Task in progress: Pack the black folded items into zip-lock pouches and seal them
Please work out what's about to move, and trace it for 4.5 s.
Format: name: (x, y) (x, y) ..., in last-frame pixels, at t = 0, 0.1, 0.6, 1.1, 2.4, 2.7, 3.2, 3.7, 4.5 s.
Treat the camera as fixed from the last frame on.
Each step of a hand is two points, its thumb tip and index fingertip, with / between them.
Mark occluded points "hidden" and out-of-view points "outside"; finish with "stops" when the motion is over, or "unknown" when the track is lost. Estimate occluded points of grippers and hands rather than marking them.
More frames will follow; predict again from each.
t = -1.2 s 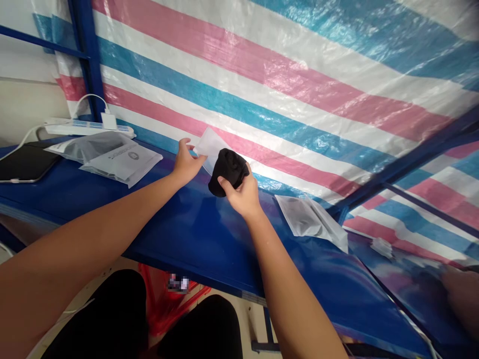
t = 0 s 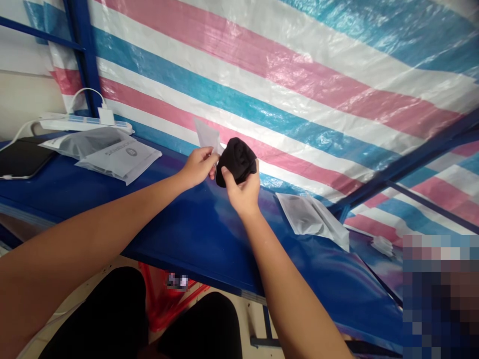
black folded cloth item: (237, 162) (234, 162) (226, 167) (229, 164) (236, 161) (232, 163) (229, 165) (226, 166) (227, 170)
frosted zip-lock pouch: (210, 141) (209, 138) (207, 139) (204, 140) (221, 139) (219, 146) (217, 151) stops
left hand: (221, 155)/(215, 163) (221, 150)/(213, 164) (218, 144)/(208, 167) (215, 148)/(208, 162) (217, 165)/(221, 153) (216, 159)/(225, 140) (213, 156)/(219, 153) (215, 159)/(219, 158) (216, 162)/(221, 161)
right hand: (225, 169)/(240, 152) (224, 171)/(237, 153) (215, 175)/(227, 159) (219, 170)/(232, 154) (226, 169)/(236, 154) (226, 173)/(232, 158) (232, 177)/(233, 158) (233, 179)/(229, 157) (232, 181)/(229, 161)

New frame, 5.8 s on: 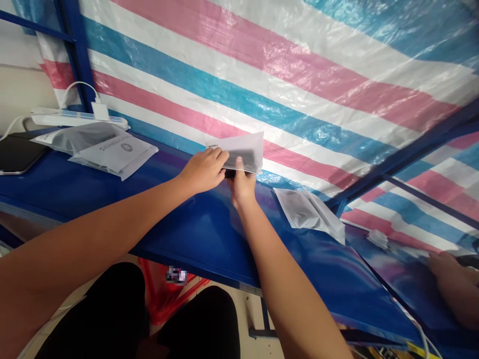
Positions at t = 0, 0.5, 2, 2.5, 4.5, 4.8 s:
black folded cloth item: (238, 163) (238, 169) (236, 176) (239, 176) (240, 178) (241, 174)
frosted zip-lock pouch: (241, 154) (241, 164) (244, 174) (243, 175) (240, 176) (232, 172)
left hand: (222, 168)/(227, 165) (225, 170)/(228, 173) (223, 176)/(233, 171) (220, 179)/(224, 171) (229, 180)/(229, 186) (234, 185)/(234, 191)
right hand: (241, 157)/(238, 157) (244, 161)/(243, 159) (238, 168)/(236, 169) (248, 168)/(247, 166) (252, 165)/(246, 171) (240, 173)/(237, 174)

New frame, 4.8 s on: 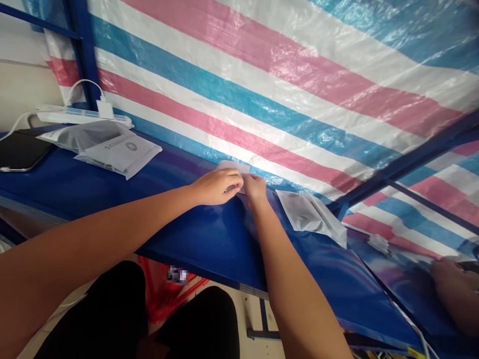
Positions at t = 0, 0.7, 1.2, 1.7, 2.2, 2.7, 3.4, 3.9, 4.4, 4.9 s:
black folded cloth item: (245, 176) (247, 168) (249, 162) hidden hidden hidden hidden hidden hidden hidden
frosted zip-lock pouch: (236, 174) (236, 179) (252, 157) (226, 174) (224, 173) (232, 170) (231, 170) stops
left hand: (237, 187)/(237, 192) (224, 177)/(227, 174) (223, 172)/(224, 163) (211, 176)/(217, 175) (211, 174)/(215, 175) (214, 174)/(212, 173) (225, 171)/(214, 177) (224, 172)/(212, 176) (220, 173)/(212, 174) (219, 167)/(207, 169)
right hand: (243, 174)/(240, 175) (245, 174)/(242, 178) (259, 163)/(257, 159) (239, 178)/(230, 175) (233, 175)/(227, 168) (220, 180)/(216, 174) (218, 178)/(215, 174) (219, 179)/(217, 177) (231, 179)/(230, 178) (246, 183)/(246, 181)

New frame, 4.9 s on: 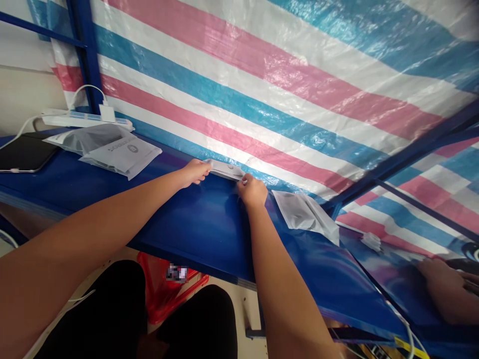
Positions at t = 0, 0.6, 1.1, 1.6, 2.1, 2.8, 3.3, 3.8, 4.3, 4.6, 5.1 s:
frosted zip-lock pouch: (225, 171) (223, 168) (221, 168) (220, 167) (221, 168) (221, 168) (222, 169) (234, 179) stops
left hand: (217, 168)/(206, 170) (209, 165)/(203, 168) (211, 171)/(205, 170) (214, 171)/(210, 171) (218, 171)/(212, 173) (220, 174)/(216, 176) (221, 172)/(212, 183) (212, 162)/(205, 169) (214, 167)/(207, 174) stops
right hand: (243, 184)/(243, 181) (245, 182)/(246, 179) (241, 180)/(244, 180) (237, 177)/(243, 177) (238, 177)/(243, 175) (233, 175)/(240, 172) (236, 174)/(236, 175) (250, 179)/(256, 178) (244, 177)/(246, 179) stops

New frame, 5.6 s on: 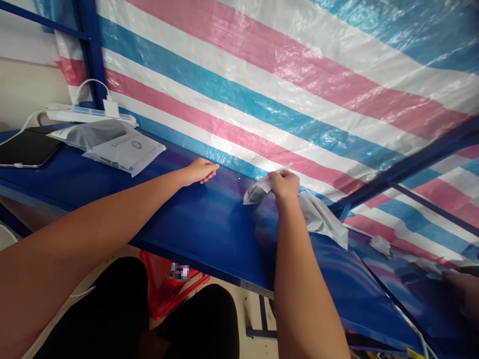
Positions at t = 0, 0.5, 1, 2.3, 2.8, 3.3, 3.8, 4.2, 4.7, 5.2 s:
frosted zip-lock pouch: (261, 188) (238, 178) (255, 184) (283, 204) (293, 209) stops
frosted zip-lock pouch with printed logo: (128, 151) (128, 151) (128, 151) (128, 151) (128, 151) (139, 153) (167, 164) (207, 177) (221, 175) (209, 168)
left hand: (220, 168)/(213, 175) (220, 169)/(214, 177) (220, 170)/(214, 178) (221, 172)/(214, 179) (215, 166)/(212, 169) (181, 155)/(165, 140) (177, 141)/(162, 141) (205, 155)/(194, 156) (216, 168)/(218, 160) (221, 196)/(224, 191)
right hand: (270, 174)/(273, 177) (242, 193)/(243, 188) (252, 192)/(256, 189) (272, 198)/(277, 200) (236, 185)/(237, 185) (239, 187)/(238, 186) (237, 188)/(237, 188) (228, 178)/(228, 183) (232, 179)/(233, 180) (224, 185)/(226, 187)

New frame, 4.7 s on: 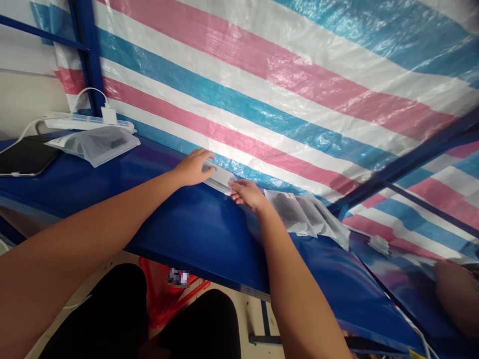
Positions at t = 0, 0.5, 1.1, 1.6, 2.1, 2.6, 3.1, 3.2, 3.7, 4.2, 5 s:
frosted zip-lock pouch with printed logo: (217, 178) (205, 172) (205, 171) (204, 169) (205, 169) (205, 169) (225, 173) (225, 173) (226, 176) (222, 175) (224, 182)
left hand: (213, 172)/(215, 164) (218, 199)/(221, 194) (220, 197)/(218, 198) (222, 188)/(218, 191) (221, 190)/(216, 189) (220, 189)/(217, 189) (206, 172)/(206, 172) (204, 169)/(203, 169) (205, 177)/(207, 176) (212, 182)/(208, 182) (216, 171)/(213, 170)
right hand: (229, 183)/(230, 183) (221, 188)/(223, 190) (221, 189)/(224, 193) (224, 195)/(222, 191) (225, 193)/(222, 195) (223, 192)/(221, 196) (248, 185)/(247, 188) (252, 186)/(251, 187) (246, 181)/(244, 182) (230, 185)/(227, 187) (234, 187)/(234, 187)

